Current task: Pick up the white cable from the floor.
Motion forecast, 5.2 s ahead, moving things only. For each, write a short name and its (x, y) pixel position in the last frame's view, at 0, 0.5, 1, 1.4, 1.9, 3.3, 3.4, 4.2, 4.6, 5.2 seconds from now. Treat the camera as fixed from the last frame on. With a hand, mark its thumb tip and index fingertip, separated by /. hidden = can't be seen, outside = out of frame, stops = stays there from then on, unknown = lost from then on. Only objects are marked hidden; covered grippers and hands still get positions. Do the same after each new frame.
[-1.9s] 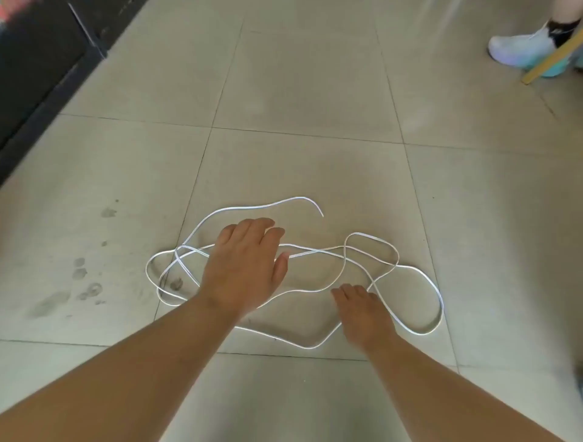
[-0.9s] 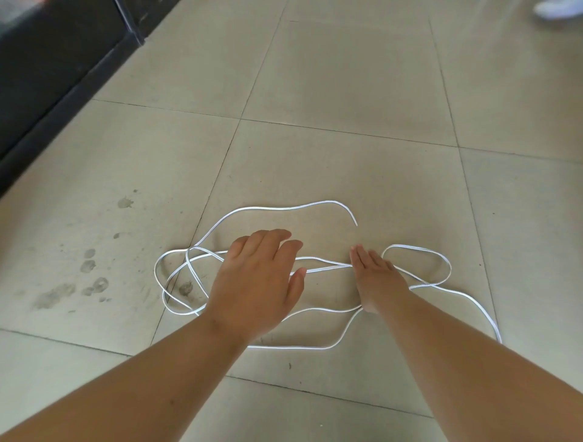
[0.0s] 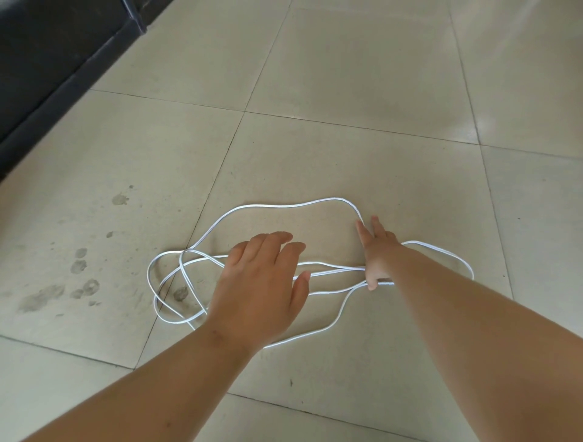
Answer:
white cable with green connector: (328, 271) (335, 269) (351, 312) (343, 319) (334, 318) hidden hidden hidden hidden hidden
left hand: (301, 271)/(292, 254) (307, 268)/(299, 250) (319, 278)/(309, 258) (313, 279)/(304, 259) (299, 274)/(298, 254) unknown
right hand: (374, 285)/(358, 218) (368, 269)/(353, 236) (382, 293)/(366, 270) (369, 319)/(363, 297) (355, 297)/(346, 289) unknown

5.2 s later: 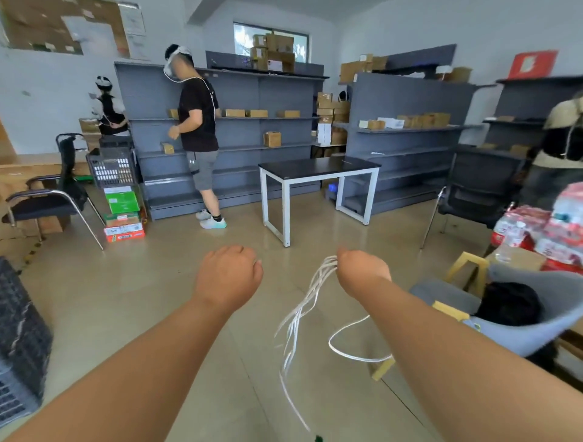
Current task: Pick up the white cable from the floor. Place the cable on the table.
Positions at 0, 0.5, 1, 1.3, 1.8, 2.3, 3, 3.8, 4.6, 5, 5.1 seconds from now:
white cable with green connector: (314, 290) (316, 231) (311, 199) (307, 186) (306, 169) (315, 160) (323, 152) (315, 124) (312, 140) (317, 152) (317, 155)
left hand: (257, 254)/(249, 257) (277, 201)/(272, 204) (283, 179)/(279, 183) (284, 164)/(281, 169) (289, 154)/(286, 158) (301, 145)/(299, 149) (313, 141)/(310, 144) (306, 119)/(303, 121) (302, 129)/(299, 131) (301, 137)/(299, 139) (301, 138)/(299, 140)
right hand: (357, 268)/(344, 260) (338, 215)/(331, 213) (330, 186)/(325, 186) (324, 174)/(320, 174) (322, 160)/(320, 160) (326, 153)/(324, 152) (331, 145)/(331, 144) (318, 114)/(318, 116) (312, 136)/(313, 136) (320, 147)/(319, 147) (322, 149)/(320, 149)

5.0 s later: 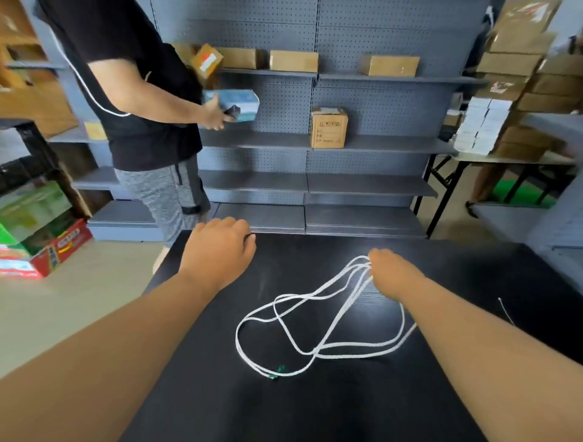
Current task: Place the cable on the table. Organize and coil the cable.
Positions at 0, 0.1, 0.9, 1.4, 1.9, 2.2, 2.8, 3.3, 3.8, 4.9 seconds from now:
white cable with green connector: (342, 310) (343, 315) (350, 326) (343, 335) (344, 322) (296, 292) (274, 243) (243, 203) (209, 205) (223, 191)
left hand: (249, 232)/(242, 234) (253, 233)/(246, 234) (242, 245)/(241, 246) (229, 251)/(228, 252) (235, 244)/(235, 244) (241, 215)/(245, 226) (267, 168)/(274, 179) (263, 116)/(255, 122) (221, 186)/(219, 192) (233, 115)/(222, 129)
right hand: (381, 271)/(376, 265) (385, 283)/(382, 271) (275, 340)/(278, 335) (259, 370)/(267, 360) (271, 315)/(269, 315) (267, 226)/(268, 231) (306, 110)/(304, 117) (286, 134)/(288, 131) (309, 79)/(297, 94) (328, 118)/(320, 126)

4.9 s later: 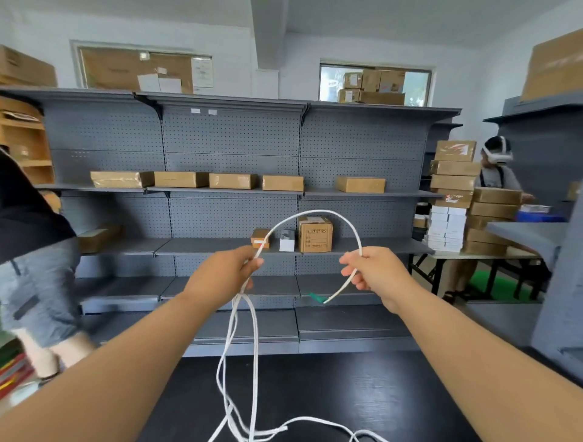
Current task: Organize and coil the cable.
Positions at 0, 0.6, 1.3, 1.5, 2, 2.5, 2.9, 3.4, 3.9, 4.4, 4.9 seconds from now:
white cable with green connector: (246, 328) (252, 335) (251, 340) (248, 339) (225, 345) (216, 361) (244, 366) (315, 349) (356, 288) (372, 278) (351, 278)
left hand: (260, 255)/(251, 269) (270, 276)/(261, 288) (253, 218)/(245, 229) (241, 190)/(230, 199) (244, 205)/(237, 212) (236, 216)/(230, 224) (276, 271)/(276, 310) (329, 287)/(341, 295) (353, 269)/(369, 270) (368, 268)/(381, 266) (347, 235)/(354, 236)
right hand: (346, 255)/(339, 261) (340, 230)/(328, 248) (335, 237)/(328, 262) (333, 245)/(327, 269) (343, 252)/(337, 277) (346, 260)/(339, 285) (383, 260)/(370, 282) (411, 249)/(396, 268) (420, 252)/(404, 268) (424, 266)/(407, 280) (395, 247)/(390, 257)

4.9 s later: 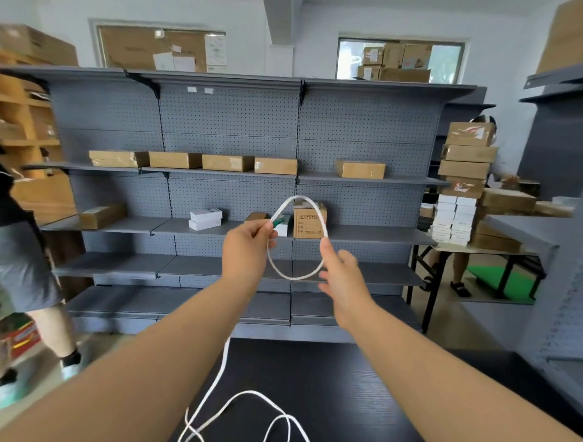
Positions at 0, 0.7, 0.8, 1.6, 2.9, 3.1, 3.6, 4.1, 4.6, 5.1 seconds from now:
white cable with green connector: (273, 269) (238, 305) (238, 308) (259, 301) (246, 292) (247, 284) (248, 296) (251, 292) (251, 291) (259, 302)
left hand: (265, 223)/(275, 224) (274, 259)/(269, 263) (274, 259)/(269, 263) (276, 266)/(274, 273) (254, 258)/(259, 261) (257, 241)/(260, 244) (278, 244)/(279, 248) (279, 253)/(284, 253) (270, 276)/(272, 271) (270, 275)/(285, 274)
right hand: (319, 239)/(325, 249) (275, 261)/(281, 258) (276, 263)/(281, 261) (299, 254)/(304, 263) (313, 251)/(311, 255) (312, 257)/(312, 262) (292, 251)/(289, 251) (289, 257)/(290, 264) (302, 244)/(300, 254) (312, 233)/(308, 238)

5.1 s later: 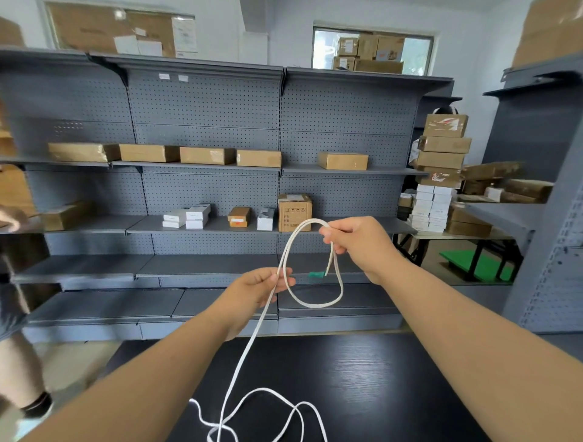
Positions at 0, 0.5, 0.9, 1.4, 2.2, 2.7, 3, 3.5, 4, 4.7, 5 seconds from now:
white cable with green connector: (269, 303) (260, 287) (255, 291) (250, 296) (250, 285) (255, 285) (258, 282) (256, 295) (258, 305) (272, 301) (275, 301)
left hand: (276, 273)/(293, 271) (262, 255)/(269, 253) (261, 239)/(266, 237) (255, 236)/(263, 235) (252, 230)/(259, 232) (255, 236)/(263, 236) (260, 231)/(267, 232) (276, 229)/(283, 227) (282, 241)/(289, 245) (268, 258)/(278, 265) (267, 279)/(280, 289)
right hand: (321, 228)/(318, 233) (330, 233)/(326, 236) (325, 242)/(322, 245) (314, 257)/(314, 255) (317, 269)/(318, 257) (322, 263)/(322, 254) (325, 263)/(325, 256) (315, 247)/(318, 240) (301, 242)/(295, 244) (315, 232)/(309, 228) (320, 230)/(313, 229)

